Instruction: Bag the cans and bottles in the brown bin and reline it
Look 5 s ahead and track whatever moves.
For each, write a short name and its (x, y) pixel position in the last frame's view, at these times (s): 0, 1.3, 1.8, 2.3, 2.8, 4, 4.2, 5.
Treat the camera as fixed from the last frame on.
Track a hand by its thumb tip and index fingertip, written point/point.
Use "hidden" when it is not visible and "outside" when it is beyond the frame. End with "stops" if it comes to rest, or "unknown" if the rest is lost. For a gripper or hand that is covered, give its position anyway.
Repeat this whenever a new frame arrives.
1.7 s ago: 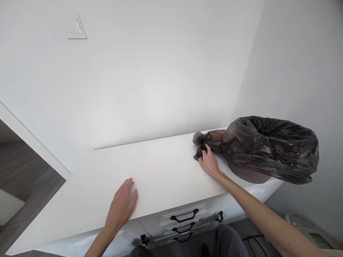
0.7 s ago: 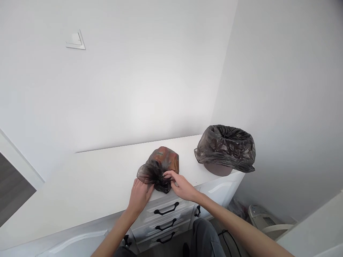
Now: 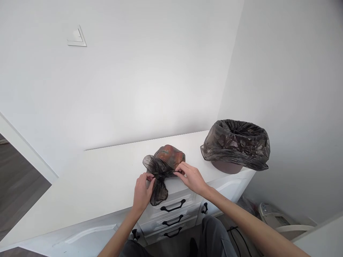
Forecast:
loose dark translucent trash bag: (163, 168) (170, 168) (164, 168) (169, 166) (172, 168) (163, 172) (167, 172) (157, 179)
left hand: (154, 178)/(153, 179) (160, 176)/(165, 173) (148, 168)/(148, 169) (152, 175)/(164, 169) (156, 176)/(164, 156) (136, 161)/(135, 151) (147, 173)/(156, 166) (136, 164)/(128, 155)
right hand: (175, 173)/(176, 174) (180, 180)/(174, 178) (182, 188)/(184, 191) (172, 190)/(174, 191) (166, 196)/(163, 187) (184, 198)/(183, 197) (167, 201)/(167, 190) (173, 220)/(160, 207)

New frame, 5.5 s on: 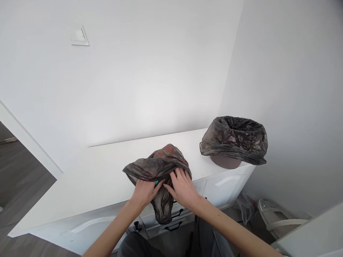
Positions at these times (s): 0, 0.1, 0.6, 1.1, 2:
clear plastic bottle with teal cap: (142, 177) (138, 177) (119, 180) (97, 155) (97, 153)
left hand: (162, 181)/(161, 173) (163, 179)/(165, 171) (89, 181)/(89, 178) (96, 144)/(86, 152) (167, 207)/(178, 199)
right hand: (167, 184)/(167, 172) (171, 184)/(172, 172) (174, 167)/(173, 160) stops

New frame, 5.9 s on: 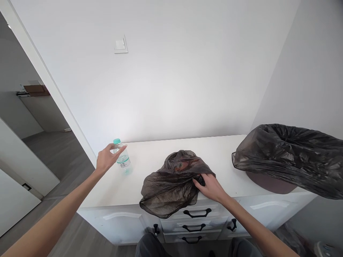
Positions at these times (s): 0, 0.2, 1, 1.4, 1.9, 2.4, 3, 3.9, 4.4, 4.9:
loose dark translucent trash bag: (174, 183) (174, 182) (182, 180) (183, 178) (184, 194) (186, 187) (181, 198) (174, 193) stops
orange soda can: hidden hidden hidden hidden (202, 172) (202, 158) (186, 174) (106, 180) (111, 175) (116, 171)
orange soda can: hidden hidden hidden hidden hidden (180, 166) (178, 169) (174, 174) (172, 177) (174, 179)
right hand: (195, 179)/(194, 174) (193, 173)/(193, 173) (204, 163)/(206, 167) (201, 162)/(199, 165) (200, 179)/(195, 164) (205, 166)/(203, 153) (190, 192)/(184, 165) (180, 181)/(184, 186) (179, 178)/(179, 181) (177, 180)/(176, 177)

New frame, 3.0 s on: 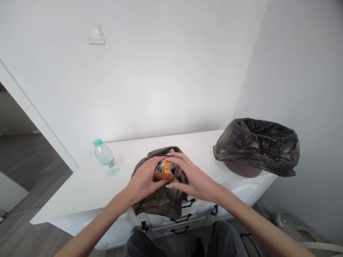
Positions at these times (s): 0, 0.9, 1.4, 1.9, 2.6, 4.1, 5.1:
loose dark translucent trash bag: (161, 193) (157, 190) (158, 191) (158, 191) (176, 194) (178, 187) (179, 197)
orange soda can: (167, 170) (83, 185) (90, 179) (96, 175) (97, 172) stops
orange soda can: (161, 167) (158, 171) (157, 174) (160, 176) (160, 179) (84, 185) (84, 185)
left hand: (171, 179)/(170, 161) (97, 182)/(80, 182) unknown
right hand: (170, 186)/(165, 161) (163, 177)/(168, 182) (164, 175)/(164, 178) (162, 177)/(160, 175) (162, 183)/(158, 172) (178, 176)/(179, 169) (198, 192)/(195, 179)

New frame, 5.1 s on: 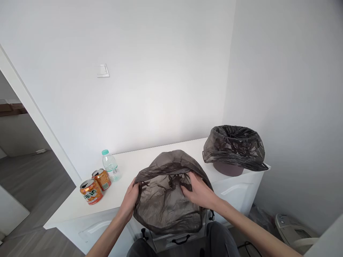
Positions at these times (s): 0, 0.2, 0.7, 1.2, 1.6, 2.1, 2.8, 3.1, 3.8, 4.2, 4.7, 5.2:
loose dark translucent trash bag: (169, 193) (168, 206) (152, 214) (148, 206) (161, 178) (172, 182) (171, 180) (164, 175) (166, 173) (165, 174) (158, 176) (155, 182)
left hand: (140, 182)/(145, 174) (134, 191)/(139, 183) (122, 198)/(124, 192) unknown
right hand: (183, 187)/(182, 178) (184, 206)/(180, 190) (179, 171)/(175, 171) (167, 174)/(168, 174) (185, 155)/(187, 152) (196, 162)/(197, 157) (195, 184)/(190, 180) (188, 170)/(190, 175) (189, 172)/(187, 168) (187, 176)/(187, 171) (168, 165)/(167, 159) (155, 175)/(161, 169)

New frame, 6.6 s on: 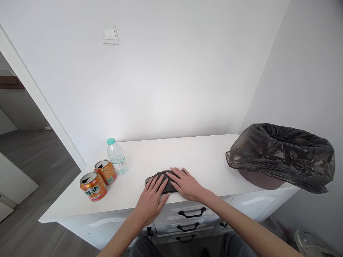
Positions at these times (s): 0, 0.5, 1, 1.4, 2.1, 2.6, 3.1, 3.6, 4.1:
loose dark translucent trash bag: (165, 181) (164, 182) (167, 183) (191, 168) (207, 153) (216, 145) (219, 147) stops
left hand: (168, 196)/(169, 179) (167, 201)/(167, 182) (142, 184)/(135, 170) (137, 185)/(125, 170) (141, 185)/(139, 172) (143, 186)/(141, 173) (141, 187)/(142, 176) (143, 194)/(140, 179) (144, 196)/(140, 182)

